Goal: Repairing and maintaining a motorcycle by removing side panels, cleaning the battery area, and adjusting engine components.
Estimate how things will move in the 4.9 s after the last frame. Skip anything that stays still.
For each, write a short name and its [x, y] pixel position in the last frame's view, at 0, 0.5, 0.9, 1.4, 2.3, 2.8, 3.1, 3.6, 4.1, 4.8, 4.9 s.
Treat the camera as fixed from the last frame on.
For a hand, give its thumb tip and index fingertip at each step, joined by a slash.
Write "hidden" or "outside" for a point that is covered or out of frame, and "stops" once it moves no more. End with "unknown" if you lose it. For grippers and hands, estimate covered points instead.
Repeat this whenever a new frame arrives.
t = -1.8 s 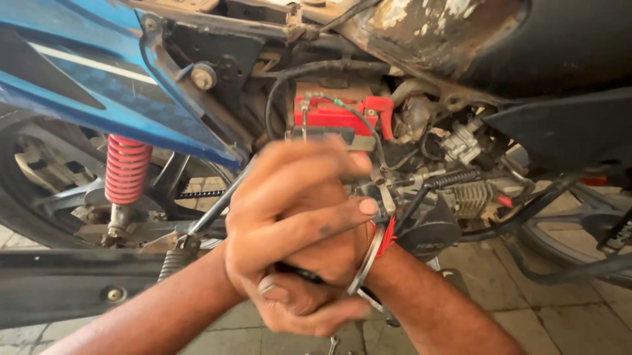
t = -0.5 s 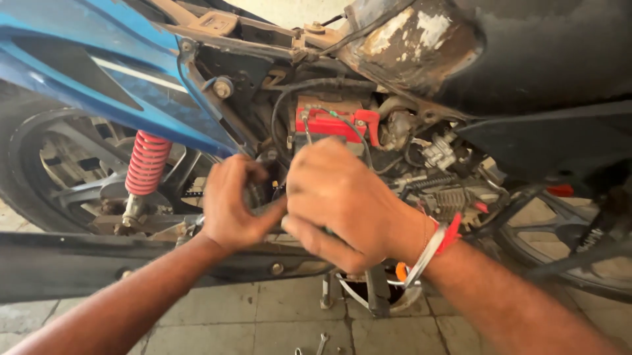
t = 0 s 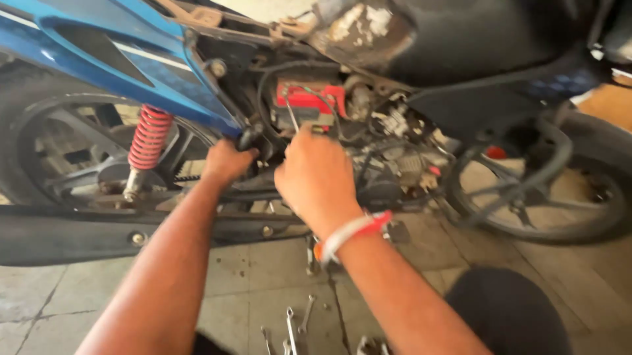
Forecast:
green-handled screwdriver: [294, 120] [292, 110] [295, 110] [298, 109] hidden hidden hidden [366, 114] [359, 118] [354, 113] [350, 109]
left hand: [260, 156]/[243, 154] [263, 151]/[245, 146] [251, 153]/[244, 145] [248, 152]/[243, 143] [247, 150]/[242, 141] [247, 153]/[244, 142] [251, 153]/[243, 142] [255, 159]/[242, 151] stops
right hand: [289, 155]/[306, 135] [277, 139]/[283, 139] [301, 133]/[302, 136] [295, 125]/[305, 134] [283, 134]/[293, 129] [289, 124]/[296, 123] [319, 82]/[314, 89] [367, 122]/[373, 126] [361, 132]/[365, 140] [367, 144]/[370, 138] [364, 144]/[367, 139]

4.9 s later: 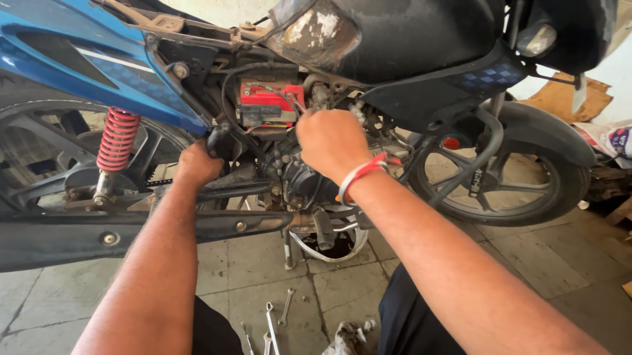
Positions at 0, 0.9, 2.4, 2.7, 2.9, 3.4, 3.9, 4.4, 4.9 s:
dirty grey rag: [346, 340] [346, 340] hidden [370, 267] [379, 178] [292, 121] [279, 117] [276, 118] [274, 118]
left hand: [219, 162]/[209, 153] [212, 156]/[205, 147] [275, 132]/[261, 142] [266, 112]/[251, 129] [263, 99]/[252, 112] [261, 102]/[253, 98] stops
right hand: [314, 137]/[317, 132] [300, 136]/[302, 134] unknown

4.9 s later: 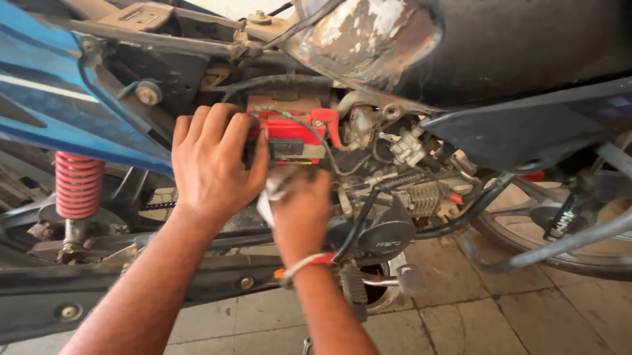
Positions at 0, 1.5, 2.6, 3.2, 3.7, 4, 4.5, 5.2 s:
dirty grey rag: [275, 191] [316, 181] [348, 183] [347, 150] [317, 84] [344, 86] [456, 119] [302, 107]
left hand: [262, 131]/[252, 126] [258, 131]/[247, 131] [306, 165]/[323, 139] [306, 166]/[320, 143] [299, 175]/[312, 149] [299, 172]/[321, 143] [298, 175]/[324, 140] [299, 175]/[314, 146]
right hand: [274, 183]/[287, 169] [318, 209]/[322, 208] [376, 177]/[374, 169] [370, 159]/[358, 109] [354, 98]/[337, 60] [363, 97]/[353, 69] [464, 128]/[469, 112] [311, 95]/[318, 86]

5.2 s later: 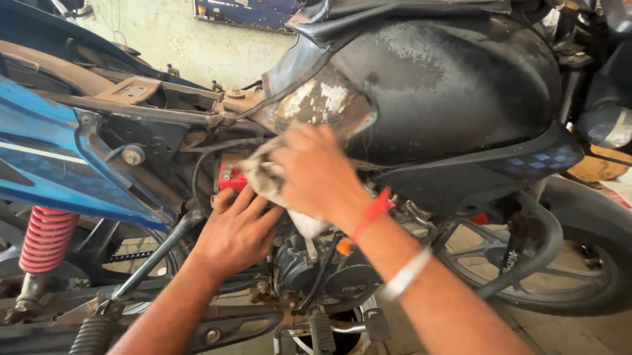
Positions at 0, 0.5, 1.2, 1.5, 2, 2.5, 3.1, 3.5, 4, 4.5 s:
dirty grey rag: [269, 173] [264, 137] [432, 194] [406, 188] [312, 216] [296, 261] [337, 192] [283, 350] [309, 267] outside
left hand: [269, 228]/[281, 203] [270, 226]/[283, 203] [271, 226]/[297, 198] [271, 226]/[296, 199] [273, 223]/[300, 199] [276, 223]/[299, 200] [273, 226]/[297, 202] [267, 213]/[277, 189] [278, 220]/[285, 200] [382, 281]/[381, 243]
right hand: [276, 164]/[282, 157] [282, 162]/[284, 154] [448, 200]/[457, 197] [420, 184]/[436, 170] [318, 206]/[332, 202] [310, 254]/[309, 248] [343, 186]/[342, 185] [265, 325]/[270, 314] [311, 294]/[313, 280] outside

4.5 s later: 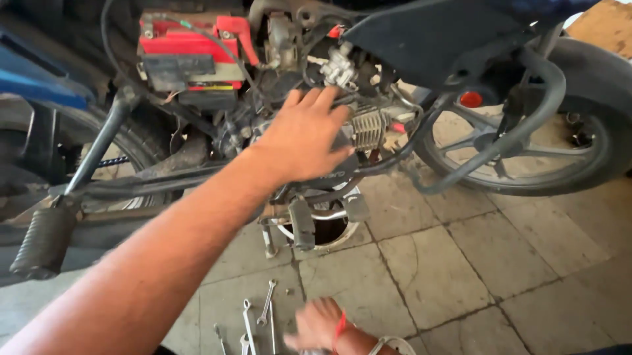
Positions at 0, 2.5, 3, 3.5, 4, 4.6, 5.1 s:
dirty grey rag: [308, 350] [331, 338] stops
open-ended steel spanner: [244, 345] hidden [289, 265] [297, 119] [308, 97] hidden hidden
right hand: [290, 341]/[310, 330] [250, 293]/[253, 283] [311, 273]/[305, 264] [360, 122]/[360, 122] [329, 90]/[333, 88] [315, 92]/[320, 90] [316, 140]/[312, 114]

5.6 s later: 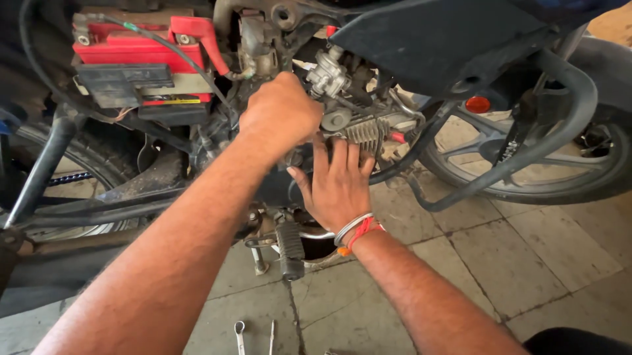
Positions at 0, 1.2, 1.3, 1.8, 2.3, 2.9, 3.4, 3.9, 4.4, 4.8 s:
left hand: [310, 111]/[290, 100] [294, 115]/[287, 110] [296, 114]/[288, 106] [296, 74]/[297, 104] [297, 102]/[280, 107] [279, 140]/[283, 149] [294, 130]/[291, 147] [302, 125]/[296, 145] [299, 122]/[285, 141] [293, 126]/[293, 134]
right hand: [290, 170]/[316, 132] [325, 108]/[334, 108] [324, 108]/[330, 108] [300, 73]/[312, 88] [302, 136]/[304, 133] [306, 159]/[312, 158] [303, 149]/[300, 137] [314, 144]/[312, 135] [314, 139]/[323, 145] [336, 119]/[339, 126]

